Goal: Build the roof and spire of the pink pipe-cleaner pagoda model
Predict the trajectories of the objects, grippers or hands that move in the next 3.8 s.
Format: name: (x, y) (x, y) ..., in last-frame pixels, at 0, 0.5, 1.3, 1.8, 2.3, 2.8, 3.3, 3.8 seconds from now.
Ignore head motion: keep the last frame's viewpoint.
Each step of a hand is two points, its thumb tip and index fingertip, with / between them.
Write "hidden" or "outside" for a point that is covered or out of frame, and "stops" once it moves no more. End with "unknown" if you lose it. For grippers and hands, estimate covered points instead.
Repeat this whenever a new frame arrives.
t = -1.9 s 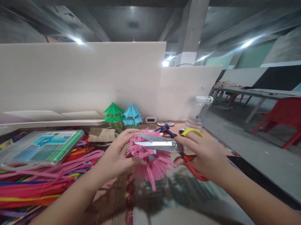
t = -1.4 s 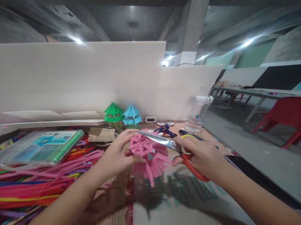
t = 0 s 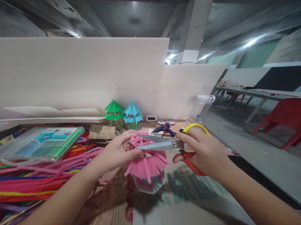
pink pipe-cleaner pagoda model: (148, 164) (146, 166) (146, 169) (144, 170) (147, 161) (145, 162) stops
scissors with yellow and orange handles: (176, 145) (175, 145) (176, 146) (175, 148) (169, 143) (164, 144) stops
left hand: (142, 150)/(147, 136) (145, 149)/(146, 138) (145, 149)/(148, 140) (148, 154)/(152, 143) (146, 156)/(151, 146) (134, 142)/(135, 138) (145, 182)/(138, 155) (143, 175)/(141, 165)
right hand: (171, 155)/(174, 138) (170, 153)/(174, 137) (171, 154)/(174, 140) (172, 159)/(173, 142) (172, 148)/(168, 139) (168, 146)/(165, 145) (168, 146)/(166, 145) (169, 148)/(166, 144)

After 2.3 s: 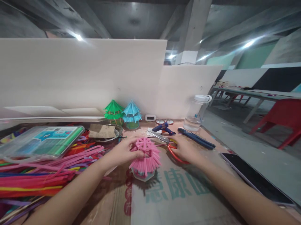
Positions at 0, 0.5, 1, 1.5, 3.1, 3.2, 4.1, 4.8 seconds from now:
scissors with yellow and orange handles: (167, 141) (162, 143) (161, 144) (162, 143) (164, 144) (165, 143) (166, 143) (167, 142)
left hand: (145, 154)/(149, 144) (132, 140)/(134, 136) (143, 179)/(136, 153) (141, 172)/(140, 163) unknown
right hand: (170, 146)/(166, 138) (166, 145)/(163, 144) (166, 145)/(165, 143) (167, 147)/(164, 143) (164, 148)/(165, 141) (164, 147)/(165, 141) (176, 140)/(169, 138) (169, 143)/(169, 137)

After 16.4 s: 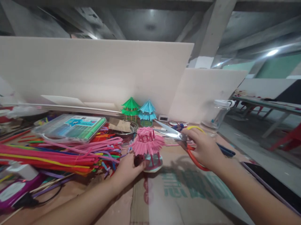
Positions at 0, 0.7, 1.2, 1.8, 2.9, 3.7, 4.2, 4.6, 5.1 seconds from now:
scissors with yellow and orange handles: (180, 136) (176, 141) (178, 139) (180, 135) (183, 137) (177, 141) (177, 141) (183, 136) (187, 135)
left hand: (147, 160)/(145, 152) (144, 161)/(140, 161) (143, 160)/(140, 162) (143, 161)/(140, 161) (145, 160)/(138, 161) (144, 161)/(139, 160) (145, 161)/(139, 161) (147, 161)/(146, 149) (143, 162)/(146, 157)
right hand: (181, 140)/(180, 136) (188, 142)/(181, 137) (192, 140)/(183, 134) (183, 139)/(183, 134) (181, 141)/(182, 134) (184, 141)/(180, 136) (182, 143)/(180, 136) (180, 141)/(182, 133) (184, 139)/(184, 131)

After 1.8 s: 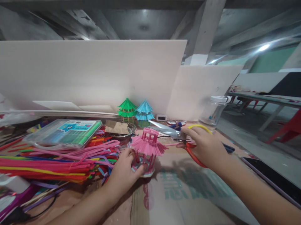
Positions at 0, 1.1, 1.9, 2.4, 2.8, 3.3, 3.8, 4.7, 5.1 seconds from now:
scissors with yellow and orange handles: (178, 134) (181, 137) (176, 141) (176, 141) (181, 136) (185, 134) (176, 142) stops
left hand: (141, 164)/(139, 164) (144, 163)/(136, 164) (143, 164)/(138, 163) (144, 164)/(138, 164) (146, 164)/(144, 151) (142, 165)/(145, 159) (140, 162)/(138, 164) (141, 162)/(140, 161) (141, 163)/(141, 158)
right hand: (182, 139)/(181, 133) (179, 141)/(180, 133) (182, 141)/(178, 136) (181, 143)/(178, 136) (178, 141)/(181, 133) (182, 138)/(182, 131) (174, 146)/(176, 137) (176, 144)/(177, 137) (181, 143)/(177, 138)

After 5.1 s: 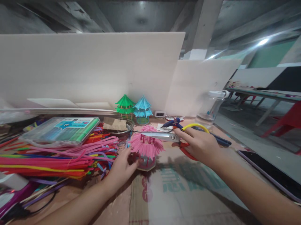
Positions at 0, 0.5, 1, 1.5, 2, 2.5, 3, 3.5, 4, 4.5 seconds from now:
scissors with yellow and orange handles: (173, 136) (179, 130) (178, 133) (174, 135) (173, 135) (176, 135) (177, 136) (179, 135) stops
left hand: (139, 158)/(139, 154) (142, 158)/(140, 146) (141, 159)/(142, 156) (139, 155)/(138, 148) (141, 158)/(141, 153) (141, 159)/(142, 155) (141, 160)/(142, 154) (141, 159)/(142, 152) (142, 159)/(142, 154) (141, 159)/(142, 155)
right hand: (179, 138)/(175, 133) (178, 134)/(179, 127) (175, 138)/(177, 129) (173, 140)/(175, 132) (173, 140)/(175, 131) (175, 139)/(177, 130) (175, 140)/(177, 130) (178, 138)/(180, 129) (181, 135)/(180, 128) (182, 135)/(181, 129)

